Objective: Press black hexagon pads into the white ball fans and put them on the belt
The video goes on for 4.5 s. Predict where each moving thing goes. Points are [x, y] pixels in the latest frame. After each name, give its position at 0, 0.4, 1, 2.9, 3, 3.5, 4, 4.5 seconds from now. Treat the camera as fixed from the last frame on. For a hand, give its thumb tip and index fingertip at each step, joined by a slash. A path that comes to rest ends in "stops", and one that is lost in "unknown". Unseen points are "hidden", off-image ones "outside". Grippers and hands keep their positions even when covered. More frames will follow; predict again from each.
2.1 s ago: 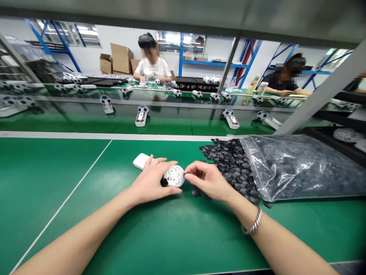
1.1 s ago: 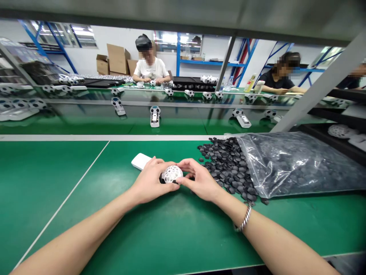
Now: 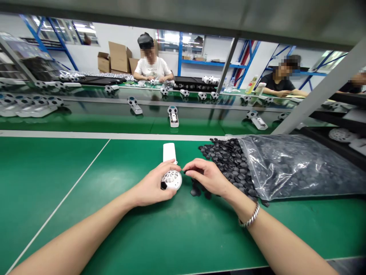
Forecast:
white soccer-ball fan: [170, 168] [171, 168] [151, 166] [140, 192] [141, 190] [170, 179] [181, 175] [177, 176]
black hexagon pad: [184, 171] [180, 180] hidden hidden hidden hidden hidden hidden
black hexagon pad: hidden hidden hidden [187, 174] [185, 175] [178, 181] [175, 184] hidden
right hand: [188, 172]/[184, 172] [185, 179]/[179, 182] [177, 183]/[181, 181] [187, 176]/[182, 171] [186, 177]/[181, 175] [182, 182]/[180, 184] [177, 185]/[177, 187] [177, 185]/[179, 184]

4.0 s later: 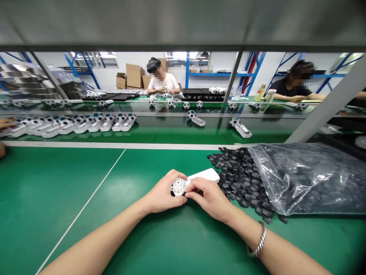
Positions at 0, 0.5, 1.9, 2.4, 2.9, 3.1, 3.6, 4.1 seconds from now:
white soccer-ball fan: [191, 183] [189, 183] [194, 128] [269, 108] stops
white soccer-ball fan: hidden hidden [128, 120] [143, 116] [154, 122] [152, 117] [146, 114] [164, 75]
white soccer-ball fan: hidden hidden [152, 122] [152, 122] [162, 123] [163, 128] [163, 125] [188, 59]
left hand: [185, 199]/[188, 182] [181, 199]/[187, 184] [172, 169]/[178, 169] [152, 126]/[150, 125] [161, 125]/[162, 127] [166, 129]/[164, 128] [153, 124]/[155, 127] [172, 118]/[178, 112]
right hand: [187, 194]/[187, 196] [186, 194]/[189, 194] [198, 127]/[201, 134] [190, 120]/[195, 118] [162, 127]/[163, 128] [160, 127]/[161, 129] [162, 130]/[164, 133] [202, 116]/[197, 110]

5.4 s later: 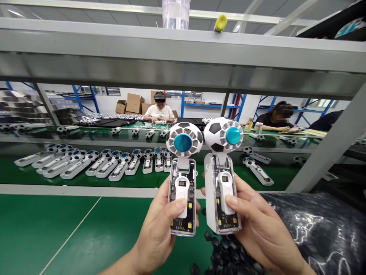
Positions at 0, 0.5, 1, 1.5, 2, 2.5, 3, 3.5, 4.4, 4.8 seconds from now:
white soccer-ball fan: hidden hidden [210, 163] [271, 164] stops
white soccer-ball fan: [222, 176] [223, 173] [259, 171] [270, 171] stops
white soccer-ball fan: [159, 159] [159, 159] [159, 159] [187, 157] [191, 158] [194, 152] [189, 151] [181, 149] [193, 149] [193, 147]
white soccer-ball fan: [168, 160] [168, 160] [168, 160] [168, 160] [201, 159] [202, 160] hidden [255, 136] [251, 137] [233, 145]
left hand: [183, 198]/[187, 181] [187, 185]/[189, 175] [212, 165]/[211, 166] [192, 161]/[186, 157] [193, 159]/[191, 160] [199, 168]/[196, 162] [188, 165]/[184, 157] [181, 163]/[179, 153] [185, 166]/[184, 157] [185, 163]/[186, 155]
right hand: [227, 191]/[215, 162] [228, 181]/[217, 165] unknown

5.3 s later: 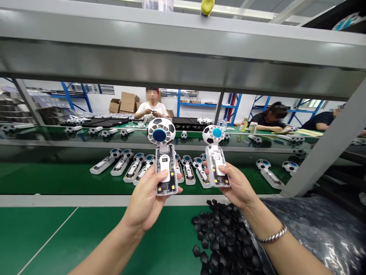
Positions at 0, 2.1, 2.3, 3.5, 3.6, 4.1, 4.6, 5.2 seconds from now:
white soccer-ball fan: [164, 157] [152, 173] stops
white soccer-ball fan: [216, 156] [239, 171] hidden hidden hidden hidden hidden hidden
white soccer-ball fan: [105, 161] [105, 161] [144, 161] [159, 146] [160, 146] [164, 149] [166, 153] [173, 164]
white soccer-ball fan: hidden [200, 171] [202, 172] [204, 156] [204, 155] [203, 156] [200, 158] [192, 166]
left hand: [169, 170]/[170, 160] [116, 160]/[117, 158] [147, 161]/[140, 161] [165, 160]/[169, 148] [167, 162]/[169, 147] [171, 166]/[169, 148] [173, 165]/[172, 152] [178, 167]/[177, 166]
right hand: [217, 165]/[211, 158] [233, 160]/[235, 162] [202, 173]/[209, 178] [207, 166]/[201, 162] [208, 165]/[201, 161] [206, 167]/[200, 162] [203, 167]/[199, 163] [194, 167]/[190, 171]

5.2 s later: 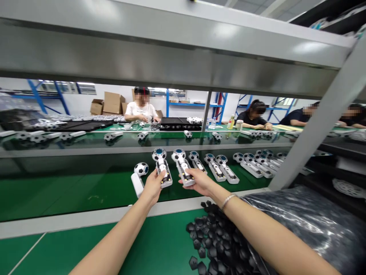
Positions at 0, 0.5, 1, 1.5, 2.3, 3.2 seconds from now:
white soccer-ball fan: [162, 168] [197, 174] stops
white soccer-ball fan: [183, 168] [219, 174] stops
white soccer-ball fan: [197, 162] [197, 162] [203, 160] [185, 147] [51, 162] [41, 168]
white soccer-ball fan: [227, 169] [227, 169] [237, 170] [240, 157] [47, 172] [33, 176]
left hand: [168, 171]/[168, 170] [184, 169]/[177, 161] [213, 162]/[208, 161] [197, 158]/[199, 154] outside/[18, 168] outside/[14, 179]
right hand: [185, 169]/[182, 173] [218, 161]/[219, 160] [231, 170]/[232, 171] [234, 154]/[232, 156] [56, 191]/[50, 178] [51, 201]/[60, 180]

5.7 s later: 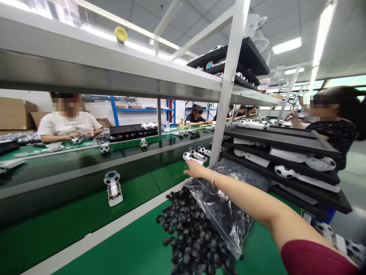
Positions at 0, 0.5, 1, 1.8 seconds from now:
white soccer-ball fan: [193, 159] [181, 159] [166, 160] [39, 259]

